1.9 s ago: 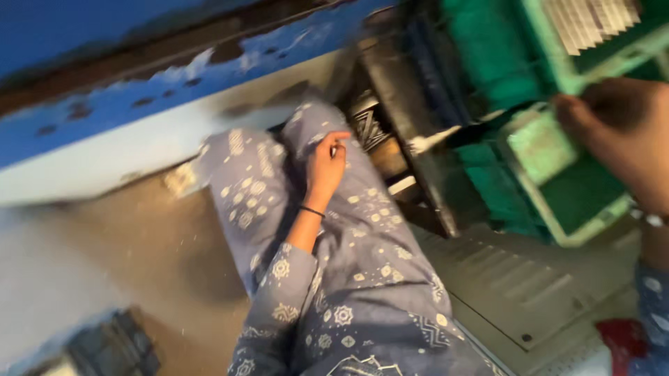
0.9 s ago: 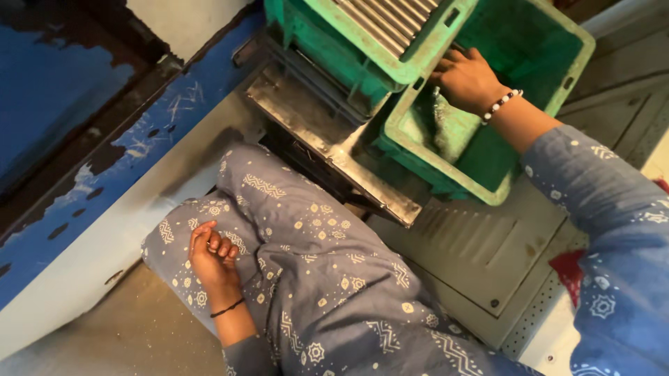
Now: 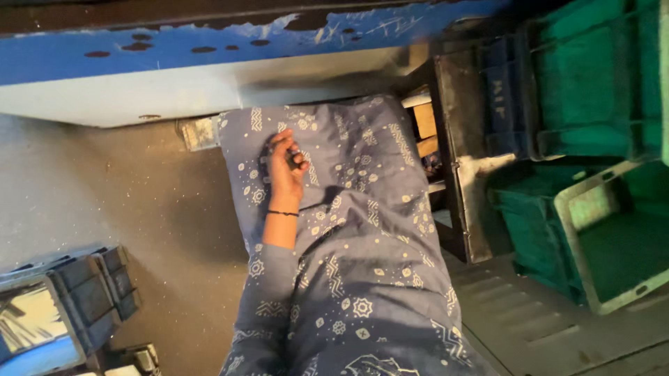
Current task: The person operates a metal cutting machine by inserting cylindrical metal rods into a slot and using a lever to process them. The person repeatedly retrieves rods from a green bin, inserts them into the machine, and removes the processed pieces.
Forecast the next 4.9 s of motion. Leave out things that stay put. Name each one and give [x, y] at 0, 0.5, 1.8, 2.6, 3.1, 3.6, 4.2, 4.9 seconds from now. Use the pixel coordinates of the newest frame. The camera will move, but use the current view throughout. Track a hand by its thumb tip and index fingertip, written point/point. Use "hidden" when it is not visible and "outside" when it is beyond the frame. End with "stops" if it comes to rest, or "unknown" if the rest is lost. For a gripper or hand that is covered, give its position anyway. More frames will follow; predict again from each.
cylindrical metal rod: hidden [438, 2] [439, 81] [431, 79] stops
left hand: [289, 142]/[287, 134] [299, 156]/[297, 162] outside outside outside outside outside outside
right hand: [599, 148]/[608, 132] [435, 34]/[422, 24] [452, 88]/[436, 82] [448, 87]/[438, 76] [444, 85]/[432, 71] [446, 83]/[433, 73] [443, 84]/[432, 71] [440, 86]/[432, 72]

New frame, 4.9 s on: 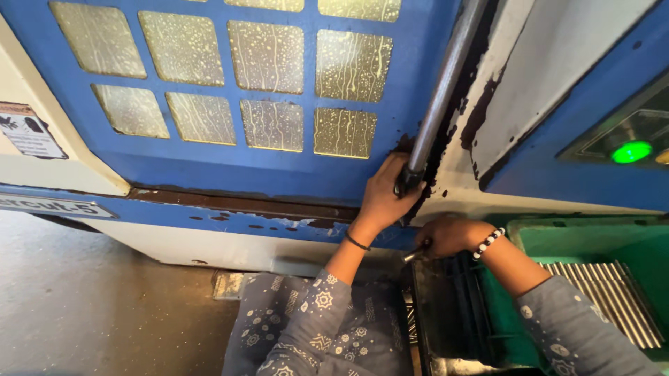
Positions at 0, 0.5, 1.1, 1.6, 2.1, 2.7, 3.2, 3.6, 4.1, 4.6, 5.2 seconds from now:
cylindrical metal rod: [418, 253] [420, 252] [419, 253] [420, 250] [417, 252] [419, 257] [419, 257] [420, 248] [432, 254] [437, 251] [443, 251]
right hand: [426, 261]/[421, 250] [428, 262]/[424, 249] [412, 268]/[424, 258] [408, 263]/[421, 255] [405, 266]/[424, 257] [411, 273]/[426, 261] [411, 274]/[424, 261] [403, 260]/[421, 255] [401, 252]/[435, 258] [401, 240]/[438, 256] [401, 241]/[435, 258]

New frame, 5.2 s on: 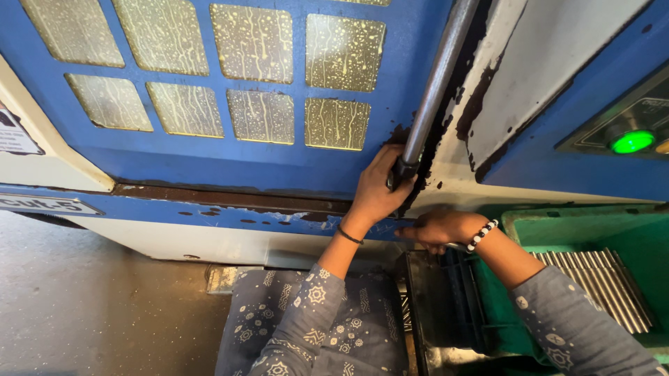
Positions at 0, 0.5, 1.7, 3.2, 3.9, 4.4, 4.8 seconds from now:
cylindrical metal rod: [437, 242] [436, 244] [413, 239] [405, 231] [405, 226] [413, 229] [413, 222]
right hand: [395, 233]/[430, 250] [395, 233]/[430, 251] [416, 249]/[412, 240] [414, 237]/[404, 233] [407, 235]/[414, 230] [415, 245]/[421, 235] [410, 240]/[419, 229]

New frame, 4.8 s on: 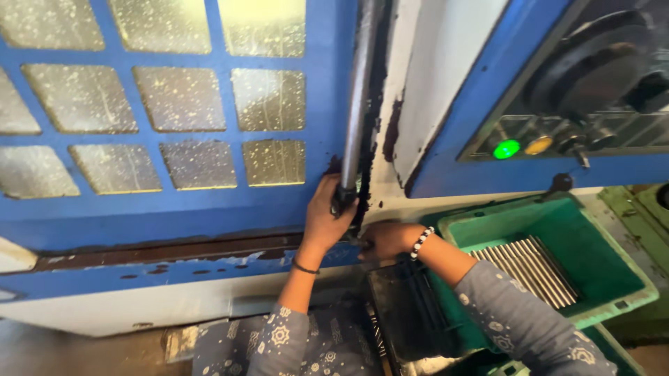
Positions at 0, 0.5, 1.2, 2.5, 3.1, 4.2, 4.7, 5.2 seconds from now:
right hand: [362, 261]/[370, 249] [366, 250]/[373, 246] [379, 252]/[369, 250] [361, 272]/[356, 259] [362, 268]/[359, 255] [363, 266]/[358, 258] [362, 266]/[357, 259] [359, 267]/[364, 260]

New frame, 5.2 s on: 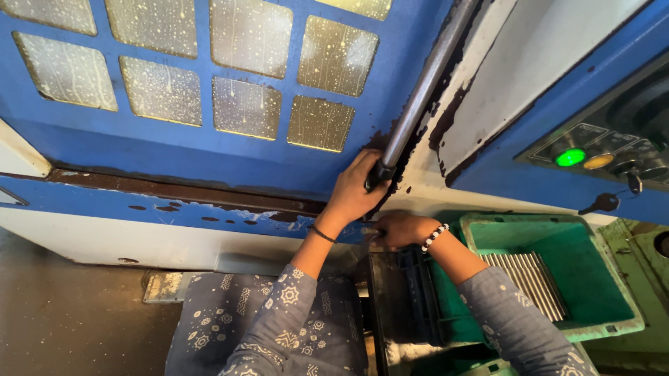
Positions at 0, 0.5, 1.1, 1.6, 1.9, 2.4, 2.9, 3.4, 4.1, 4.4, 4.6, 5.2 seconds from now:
cylindrical metal rod: [373, 232] [374, 230] [374, 232] [373, 232] [373, 231] [374, 230] [372, 229] [369, 235] [367, 229] [369, 221] [371, 221] [373, 208]
right hand: [369, 245]/[373, 240] [372, 245]/[374, 240] [370, 246]/[376, 239] [370, 247]/[376, 234] [369, 246]/[373, 235] [372, 245]/[372, 238] [375, 245]/[381, 243] [387, 244]/[375, 236] [380, 237]/[376, 228] [382, 230]/[377, 220] [378, 229]/[373, 222] [373, 206]/[378, 206]

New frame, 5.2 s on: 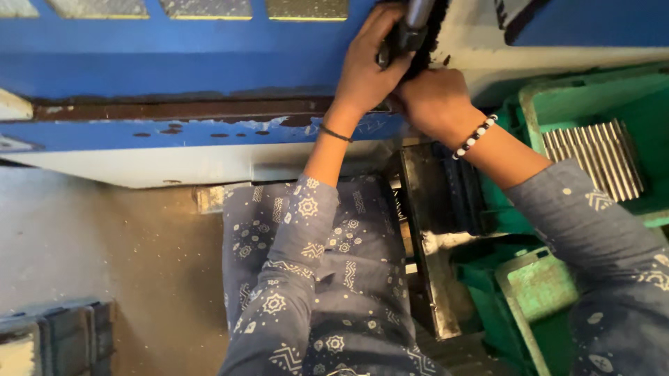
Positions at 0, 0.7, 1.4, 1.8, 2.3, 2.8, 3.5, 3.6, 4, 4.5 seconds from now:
cylindrical metal rod: [395, 103] hidden hidden hidden hidden hidden hidden hidden [396, 123] [402, 122]
left hand: [409, 54]/[406, 11] [416, 60]/[409, 21] [443, 59]/[422, 23] [439, 57]/[423, 22] [446, 39]/outside [434, 50]/[435, 27] [427, 60]/[429, 29] [427, 61]/[428, 29] [425, 64]/[427, 32] [424, 66]/[426, 31]
right hand: [394, 101]/[401, 100] [398, 102]/[405, 100] [404, 101]/[411, 100] [404, 101]/[413, 100] [395, 99]/[404, 101] [401, 105]/[403, 107] [399, 117]/[405, 114] [399, 115]/[406, 112] [404, 129]/[400, 121] [403, 132]/[401, 118]

